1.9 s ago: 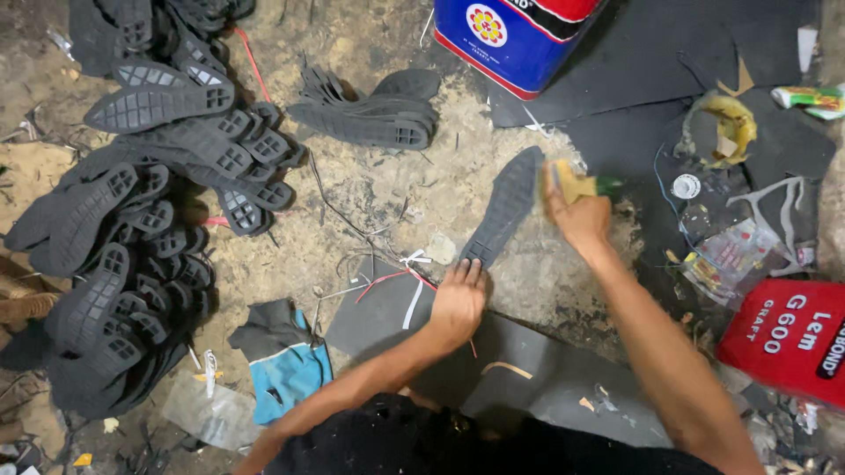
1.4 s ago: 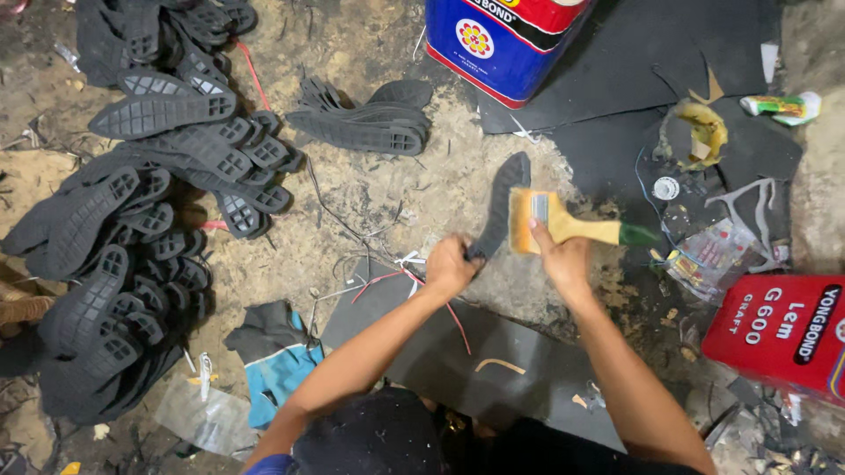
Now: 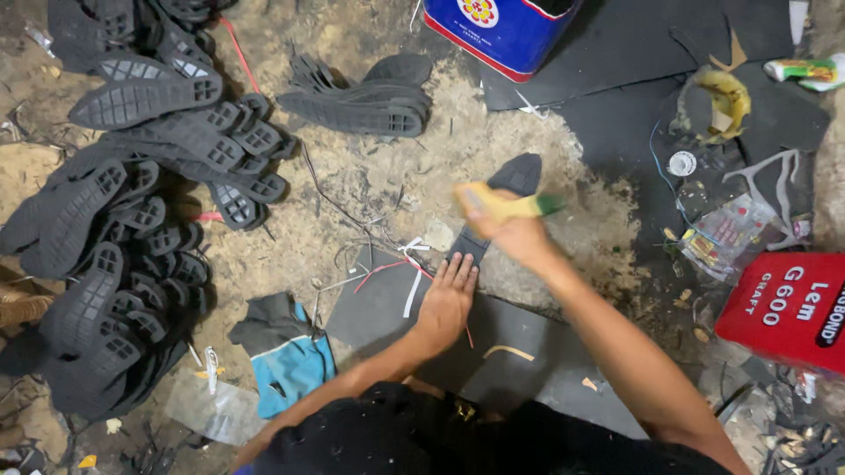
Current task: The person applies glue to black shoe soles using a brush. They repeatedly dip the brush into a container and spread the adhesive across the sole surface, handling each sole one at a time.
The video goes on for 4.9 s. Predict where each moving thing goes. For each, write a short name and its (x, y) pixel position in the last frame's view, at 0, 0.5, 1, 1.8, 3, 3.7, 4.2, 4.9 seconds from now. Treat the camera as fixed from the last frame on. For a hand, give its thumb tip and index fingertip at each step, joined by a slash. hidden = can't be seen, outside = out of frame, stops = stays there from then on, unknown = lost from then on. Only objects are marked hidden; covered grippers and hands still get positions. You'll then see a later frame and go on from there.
wide paintbrush with green-tipped wooden handle: (504, 207) (488, 243) (565, 135) (513, 188) (636, 218) (594, 224) (600, 263) (693, 302)
black shoe sole: (494, 211) (495, 209) (496, 210) (488, 218) (428, 197) (165, 108) (169, 114) (182, 126)
left hand: (464, 299)/(473, 264) (465, 299)/(472, 265) (466, 299)/(472, 263) (447, 298)/(452, 264) (449, 190)/(479, 188) (210, 142)/(196, 126) (238, 98)/(222, 70) outside
right hand: (476, 216)/(482, 199) (488, 236)/(489, 217) (540, 138)/(555, 134) (506, 189)/(499, 169) (561, 203)/(570, 186) (544, 226)/(551, 215) (558, 265)/(563, 256) (657, 277)/(662, 260)

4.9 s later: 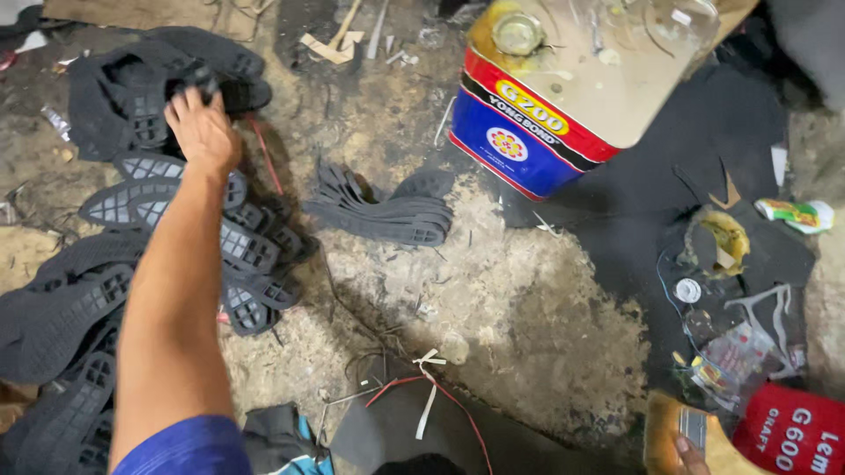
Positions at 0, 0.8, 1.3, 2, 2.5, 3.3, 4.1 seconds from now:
wide paintbrush with green-tipped wooden handle: (713, 446) outside outside outside (764, 394) (767, 453) outside
black shoe sole: (178, 74) (537, 387) (524, 428) (539, 414) (545, 414) (523, 426) (503, 401)
left hand: (233, 99)/(222, 71) (545, 377)/(533, 348) (532, 427)/(544, 406) (516, 405)/(525, 393) (506, 410)/(507, 406) (516, 437)/(524, 422) (483, 408)/(496, 403)
right hand: (676, 416)/(676, 391) (740, 436)/(767, 417) outside/(709, 473) outside/(683, 456) (666, 386)/(684, 354) (651, 451)/(667, 433) outside/(666, 473)

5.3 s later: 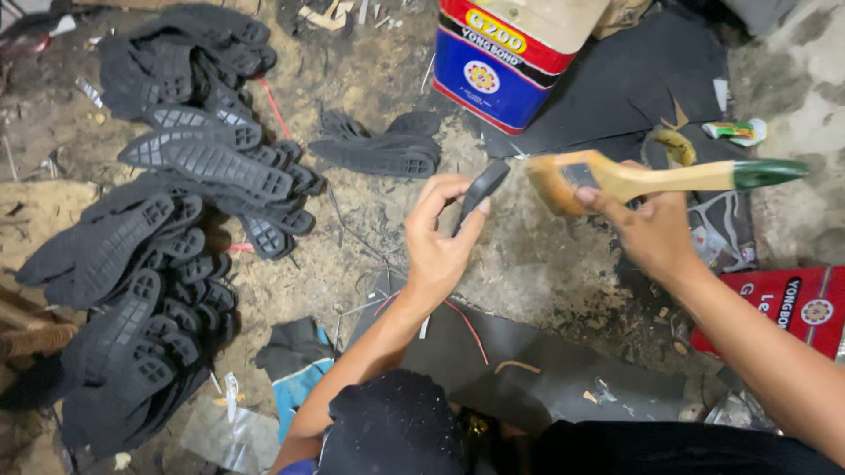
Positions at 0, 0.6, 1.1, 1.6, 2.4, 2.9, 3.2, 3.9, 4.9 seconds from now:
wide paintbrush with green-tipped wooden handle: (640, 181) (637, 177) (641, 180) (625, 185) (709, 293) (681, 332) (654, 323) (674, 207) (655, 159)
black shoe sole: (479, 195) (502, 229) (508, 232) (492, 239) (295, 104) (199, 39) stops
black shoe sole: hidden hidden hidden hidden hidden hidden (236, 45) (384, 119) (474, 194)
left hand: (481, 205)/(474, 191) (510, 246)/(509, 169) (506, 244)/(506, 183) (498, 226)/(498, 202) unknown
right hand: (583, 192)/(590, 182) (577, 195)/(573, 183) (595, 178)/(585, 170) (575, 201)/(584, 186) (675, 305)/(688, 303) (655, 319)/(657, 323) (649, 307)/(651, 311) (640, 212)/(644, 198) (590, 173)/(594, 159)

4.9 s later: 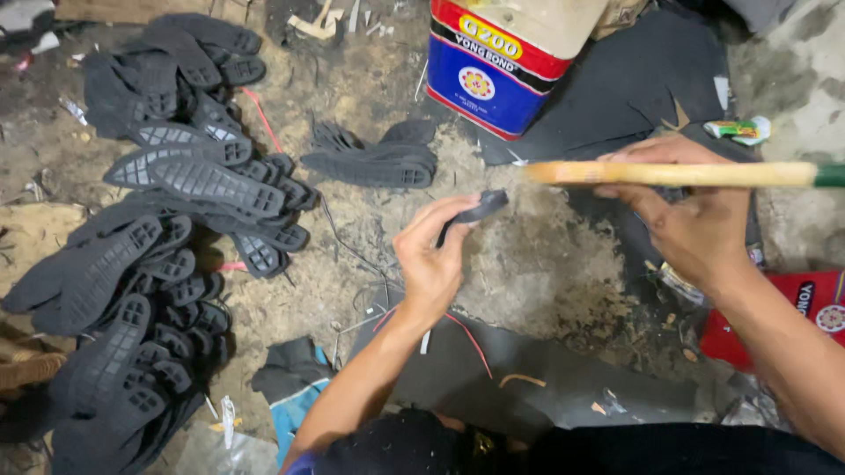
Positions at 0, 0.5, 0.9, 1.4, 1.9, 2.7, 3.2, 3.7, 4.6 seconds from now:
wide paintbrush with green-tipped wooden handle: (667, 174) (621, 182) (624, 186) (616, 181) (559, 227) (612, 193) (620, 204) (641, 210) (606, 271)
black shoe sole: (473, 212) (491, 223) (486, 217) (476, 212) (467, 234) (474, 219) (408, 180) (348, 131) (230, 35)
black shoe sole: (367, 169) (367, 169) (367, 169) (367, 169) (367, 169) (367, 169) (367, 169) (367, 169) (378, 192)
left hand: (466, 224)/(472, 204) (464, 222)/(456, 202) (453, 223)/(447, 208) (462, 215)/(451, 189) (480, 242)/(441, 172) (440, 224)/(438, 207) (363, 160)/(350, 142) unknown
right hand: (596, 189)/(600, 175) (568, 192)/(581, 175) (571, 203)/(585, 191) (560, 205)/(566, 191) (548, 234)/(546, 214) (568, 214)/(584, 203) (580, 226)/(596, 215) (598, 232)/(606, 220) (589, 288)/(590, 267)

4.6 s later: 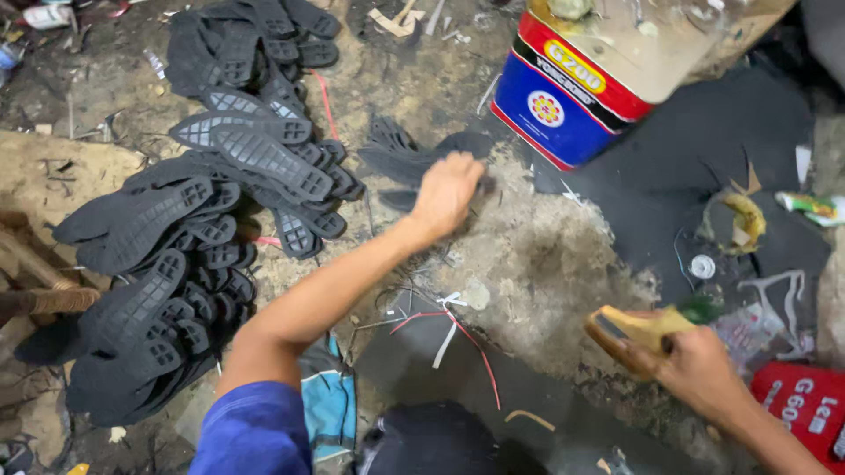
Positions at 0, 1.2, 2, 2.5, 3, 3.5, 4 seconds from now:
wide paintbrush with green-tipped wooden handle: (650, 330) (516, 305) (521, 309) (662, 295) (643, 283) (568, 256) (520, 317)
black shoe sole: (425, 198) (547, 267) (548, 266) (558, 279) (557, 288) (544, 277) (547, 272)
left hand: (476, 189)/(480, 174) (500, 357)/(506, 327) (503, 355)/(506, 326) (581, 248)/(571, 224) (518, 333)/(515, 296) (500, 354)/(506, 324) (499, 353)/(505, 323)
right hand: (628, 343)/(633, 321) (526, 289)/(524, 265) (534, 292)/(530, 274) (628, 278)/(640, 270) (604, 277)/(617, 268) (557, 260)/(554, 239) (539, 295)/(532, 282)

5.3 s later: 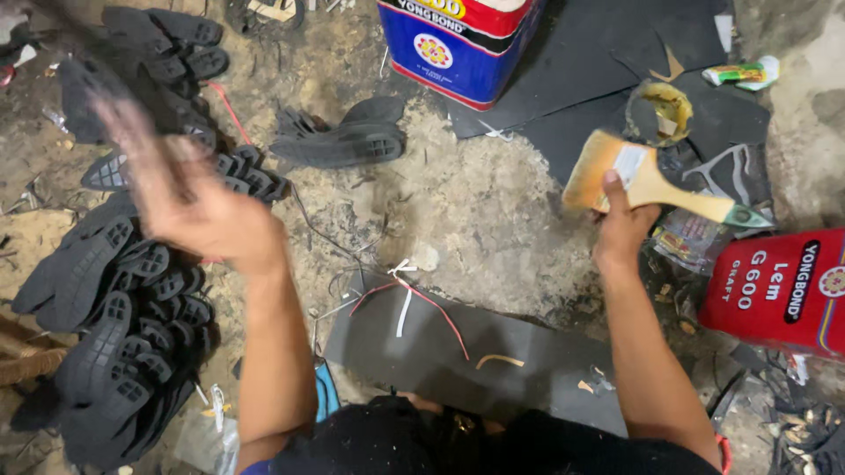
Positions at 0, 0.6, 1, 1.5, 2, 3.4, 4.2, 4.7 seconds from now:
wide paintbrush with green-tipped wooden handle: (654, 189) (641, 183) (653, 179) (622, 190) (537, 220) (523, 138) (569, 152) (577, 214)
black shoe sole: (86, 59) (449, 221) (32, 260) (441, 262) (485, 237) (468, 211) (468, 210) (464, 218)
left hand: (216, 164)/(184, 135) (429, 232)/(438, 213) (215, 243)/(173, 221) (441, 267)/(440, 252) (470, 274)/(466, 224) (441, 296)/(442, 262) (449, 279)/(441, 255) (438, 229)/(461, 224)
right hand: (611, 174)/(623, 170) (600, 171)/(624, 157) (613, 166)/(626, 161) (573, 183)/(584, 172) (503, 214)/(496, 206) (491, 161)/(502, 160) (525, 158)/(533, 161) (523, 210)/(538, 192)

